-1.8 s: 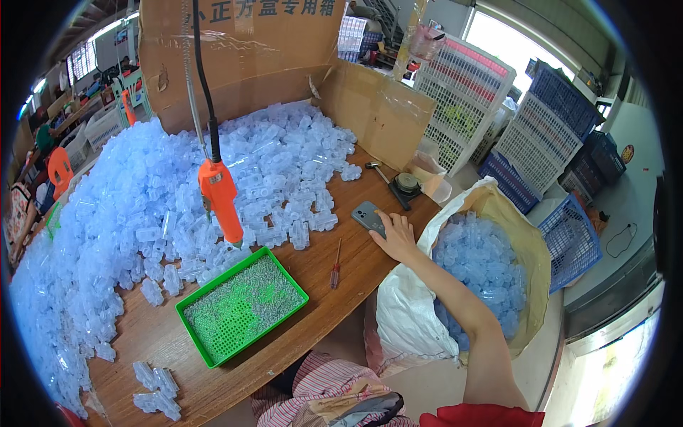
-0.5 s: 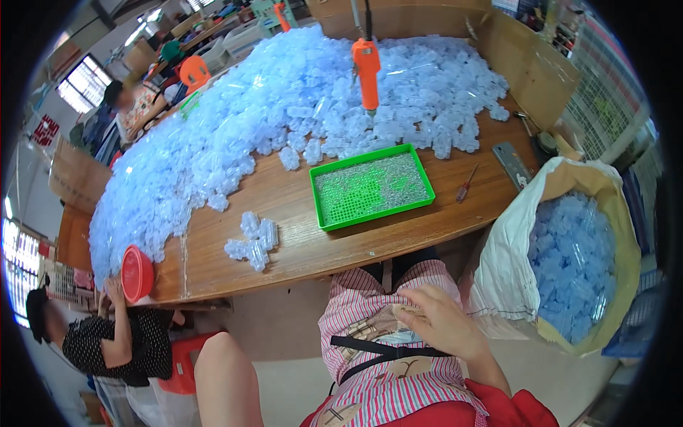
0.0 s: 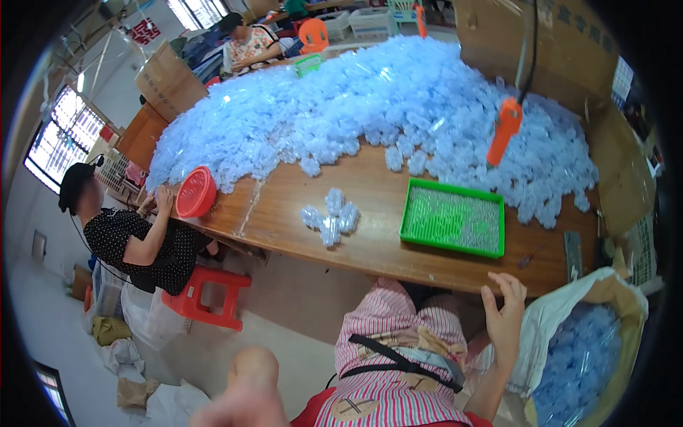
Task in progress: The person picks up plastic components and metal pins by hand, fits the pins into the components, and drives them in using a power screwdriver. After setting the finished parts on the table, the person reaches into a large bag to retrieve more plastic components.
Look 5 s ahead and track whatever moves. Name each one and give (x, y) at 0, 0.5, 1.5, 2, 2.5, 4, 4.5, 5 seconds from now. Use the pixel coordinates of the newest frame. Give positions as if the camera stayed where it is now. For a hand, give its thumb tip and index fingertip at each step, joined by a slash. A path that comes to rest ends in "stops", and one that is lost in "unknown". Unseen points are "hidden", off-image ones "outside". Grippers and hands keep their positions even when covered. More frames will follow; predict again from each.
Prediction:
translucent blue plastic component: (330, 232) (330, 232) (417, 266) (450, 275) (447, 264) (421, 256) (410, 266) (412, 260)
left hand: outside (339, 248)/(315, 233) (399, 275)/(409, 276) (418, 260)/(439, 268) (440, 262)/(439, 253) (409, 248)/(411, 244) (399, 260)/(403, 259) (368, 242)/(352, 230)
right hand: (487, 291)/(493, 278) (484, 270)/(487, 284) (431, 258)/(428, 238) (467, 269)/(456, 251) (473, 271)/(475, 252) (482, 327)/(484, 317) (421, 275)/(423, 266) (423, 266)/(430, 262)

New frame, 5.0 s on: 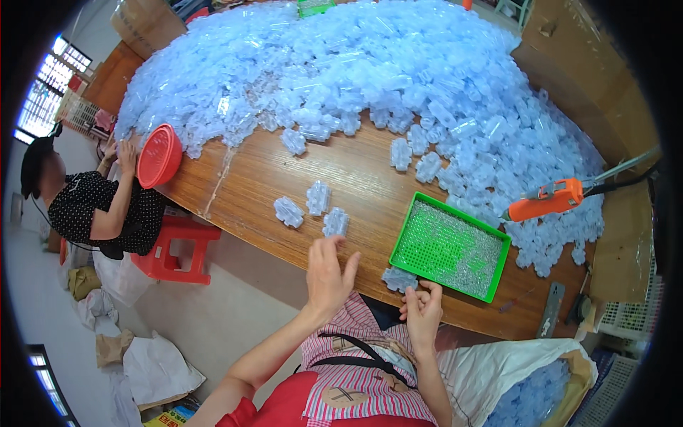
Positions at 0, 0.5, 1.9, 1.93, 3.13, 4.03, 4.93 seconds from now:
translucent blue plastic component: (335, 223) (371, 267) (430, 311) (432, 312) (432, 292) stops
translucent blue plastic component: (317, 199) (317, 199) (317, 199) (317, 199) (317, 199) (439, 309) (437, 323)
left hand: (357, 257)/(340, 240) (354, 264)/(369, 262) (401, 332)/(401, 302) (401, 333)/(400, 301) (320, 211)/(304, 185) (416, 314)/(424, 298) (421, 327)/(423, 311)
right hand: (409, 290)/(417, 284) (418, 310)/(423, 297) (433, 315)/(437, 297) (436, 313)/(441, 297) (451, 311)/(461, 305) (452, 325)/(453, 302) (440, 332)/(443, 309)

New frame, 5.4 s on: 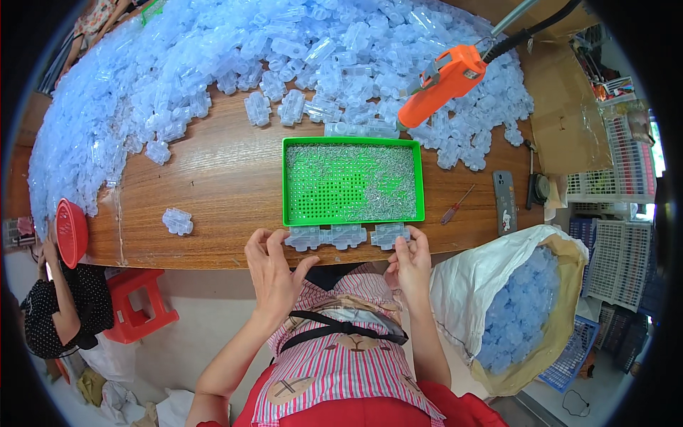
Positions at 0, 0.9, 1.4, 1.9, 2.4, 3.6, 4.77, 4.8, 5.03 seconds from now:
handful of small metal pins: hidden (378, 199) (381, 191) (358, 216) (348, 223) (342, 240) (369, 268) stops
left hand: (309, 257)/(283, 234) (309, 195)/(310, 194) (335, 176)/(363, 178) (338, 180)/(373, 170) (332, 177)/(367, 157) (332, 206)/(342, 226) (369, 243)/(385, 241) stops
right hand: (399, 237)/(404, 231) (375, 203)/(381, 195) (382, 189)/(380, 185) (388, 224)/(386, 211) (386, 240)/(389, 227) (405, 239)/(405, 236) (402, 239)/(406, 234) (402, 239)/(407, 234) (414, 239)/(419, 232)

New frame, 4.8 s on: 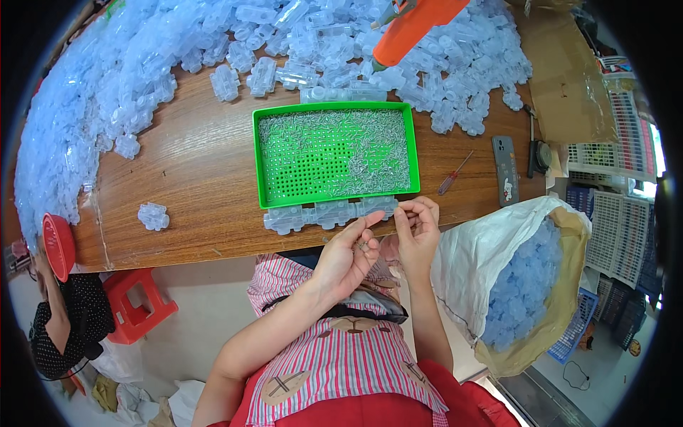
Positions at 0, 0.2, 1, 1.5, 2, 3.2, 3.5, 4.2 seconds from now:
left hand: (359, 219)/(378, 215) (356, 218)/(378, 214) (350, 206)/(390, 202) (353, 207)/(390, 203) (380, 229)/(396, 235) (376, 228)/(384, 244) (363, 228)/(373, 245) (361, 229)/(379, 236)
right hand: (396, 212)/(401, 206) (409, 212)/(415, 203) (383, 243)/(390, 234) (382, 247)/(387, 239) (397, 242)/(402, 234) (387, 240)/(387, 236) (390, 223)/(394, 215) (387, 230)/(386, 216)

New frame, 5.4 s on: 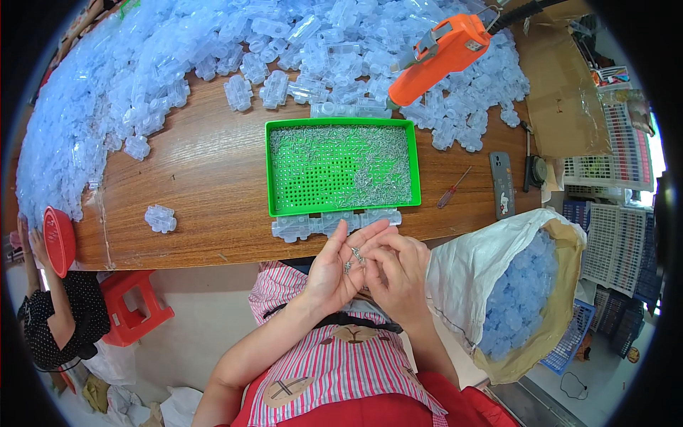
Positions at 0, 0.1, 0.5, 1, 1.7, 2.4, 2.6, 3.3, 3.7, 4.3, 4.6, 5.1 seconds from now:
handful of small metal pins: (353, 259) (353, 259) (354, 258) hidden hidden hidden hidden (338, 268) (340, 266) hidden hidden hidden
left hand: (341, 221)/(384, 222) (340, 221)/(383, 223) (342, 222)/(383, 221) (367, 244)/(381, 245) (362, 242)/(372, 250) (334, 246)/(355, 254) (332, 242)/(356, 251) (317, 227)/(369, 222) (331, 228)/(369, 223) (347, 242)/(361, 247) (347, 242)/(361, 247) (349, 247)/(362, 253)
right hand: (366, 265)/(368, 252) (366, 263)/(369, 251) (368, 262)/(372, 251) (388, 253)/(393, 246) (378, 248)/(383, 241) (377, 230)/(376, 222) (379, 228)/(377, 219) (350, 263)/(349, 249) (353, 262)/(358, 256) (362, 251)/(364, 246) (359, 251)/(365, 243) (361, 256)/(367, 248)

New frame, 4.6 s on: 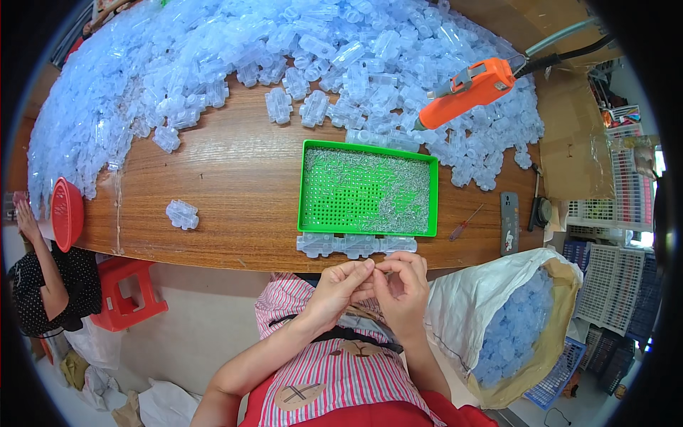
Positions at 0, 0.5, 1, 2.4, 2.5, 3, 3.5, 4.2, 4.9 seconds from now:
handful of small metal pins: hidden hidden hidden hidden hidden hidden (336, 282) (348, 291) hidden
left hand: (366, 264)/(377, 270) (366, 269)/(377, 276) (362, 261)/(375, 266) (331, 263)/(348, 270) (331, 263)/(348, 269) unknown
right hand: (376, 274)/(382, 267) (378, 279)/(384, 272) (374, 278)/(381, 266) (380, 256)/(382, 250) (381, 257)/(382, 250) (380, 256)/(382, 247) (370, 284)/(373, 275) (365, 283)/(371, 278) (368, 280)/(371, 270)

